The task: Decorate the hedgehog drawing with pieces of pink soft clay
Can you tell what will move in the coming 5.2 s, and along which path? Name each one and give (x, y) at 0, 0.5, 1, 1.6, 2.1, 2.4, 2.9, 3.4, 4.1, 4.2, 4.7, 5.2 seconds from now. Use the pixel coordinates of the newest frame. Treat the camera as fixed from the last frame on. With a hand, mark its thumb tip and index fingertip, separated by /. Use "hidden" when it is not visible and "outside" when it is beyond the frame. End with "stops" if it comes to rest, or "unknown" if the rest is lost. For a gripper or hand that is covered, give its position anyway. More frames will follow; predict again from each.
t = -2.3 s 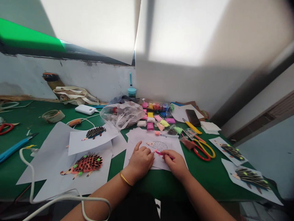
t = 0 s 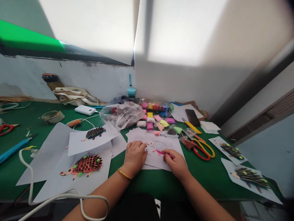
left hand: (146, 151)/(147, 149) (147, 149)/(146, 150) (154, 157)/(153, 156) (154, 160)/(152, 159) (156, 162)/(155, 158) (156, 162)/(155, 158) (156, 164)/(156, 157) (154, 161)/(158, 152) (156, 163)/(157, 155) (155, 163)/(158, 154) (153, 158)/(157, 157) (151, 153)/(152, 155)

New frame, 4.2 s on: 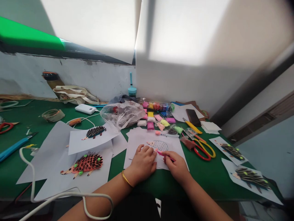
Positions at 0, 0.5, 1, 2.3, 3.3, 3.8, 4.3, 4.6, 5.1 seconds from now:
pink clay sculpting tool: (164, 155) (164, 155) (163, 155) (162, 153) (163, 154) (163, 156) (165, 159) (165, 161) (166, 162)
left hand: (156, 163)/(158, 154) (154, 157)/(157, 156) (152, 152)/(153, 154) (155, 153)/(155, 155) (150, 160)/(152, 158) (151, 166)/(152, 162) (153, 171)/(156, 166) (154, 171)/(158, 163) (155, 172)/(158, 163)
right hand: (166, 156)/(161, 154) (167, 156)/(161, 154) (165, 156)/(161, 155) (165, 156)/(160, 153) (165, 156)/(160, 153) (165, 158)/(161, 154) (167, 161)/(162, 156) (166, 163)/(161, 157) (167, 164)/(162, 159)

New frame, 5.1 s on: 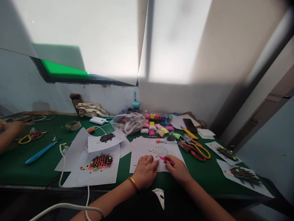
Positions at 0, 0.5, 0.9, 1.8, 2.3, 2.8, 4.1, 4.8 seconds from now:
pink clay sculpting tool: (166, 160) (170, 157) (170, 156) (168, 160) (169, 160) (167, 164) (163, 165) (168, 162)
left hand: (157, 168)/(159, 162) (155, 169)/(159, 166) (154, 170)/(159, 167) (157, 170)/(159, 165) (158, 170)/(160, 164) (156, 168)/(159, 163) (156, 168)/(157, 168) (156, 164)/(159, 166)
right hand: (167, 161)/(163, 158) (167, 159)/(166, 156) (168, 159)/(166, 154) (167, 161)/(164, 158) (166, 160)/(164, 161) (166, 164)/(164, 165) (166, 170)/(164, 171) (167, 161)/(163, 157)

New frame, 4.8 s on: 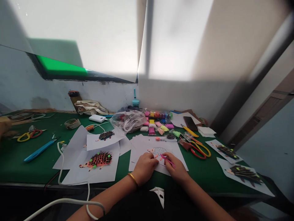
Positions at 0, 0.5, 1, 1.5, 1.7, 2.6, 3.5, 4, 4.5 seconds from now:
left hand: (155, 163)/(158, 164) (155, 160)/(155, 163) (151, 161)/(154, 160) (155, 160)/(154, 163) (154, 160)/(154, 162) (156, 157)/(155, 159) (156, 158)/(156, 159) (156, 160)/(157, 160) (155, 164)/(157, 162)
right hand: (166, 160)/(162, 155) (166, 160)/(162, 155) (166, 159)/(163, 157) (166, 158)/(163, 156) (166, 158)/(164, 156) (164, 161)/(162, 161) (162, 161)/(159, 160) stops

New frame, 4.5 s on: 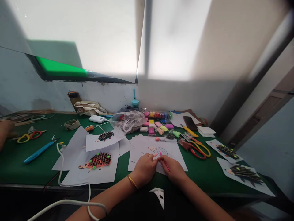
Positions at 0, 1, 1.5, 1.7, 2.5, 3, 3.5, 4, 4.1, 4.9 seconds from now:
left hand: (154, 165)/(157, 163) (155, 163)/(158, 161) (153, 161)/(155, 160) (153, 161)/(155, 161) (157, 159)/(158, 162) stops
right hand: (162, 162)/(158, 161) (162, 161)/(159, 161) (163, 160)/(160, 159) (164, 159)/(160, 159) (166, 159)/(164, 158) (165, 163)/(162, 162) (165, 163)/(161, 163) (165, 166)/(161, 166) (165, 166)/(162, 166) (166, 161)/(163, 161)

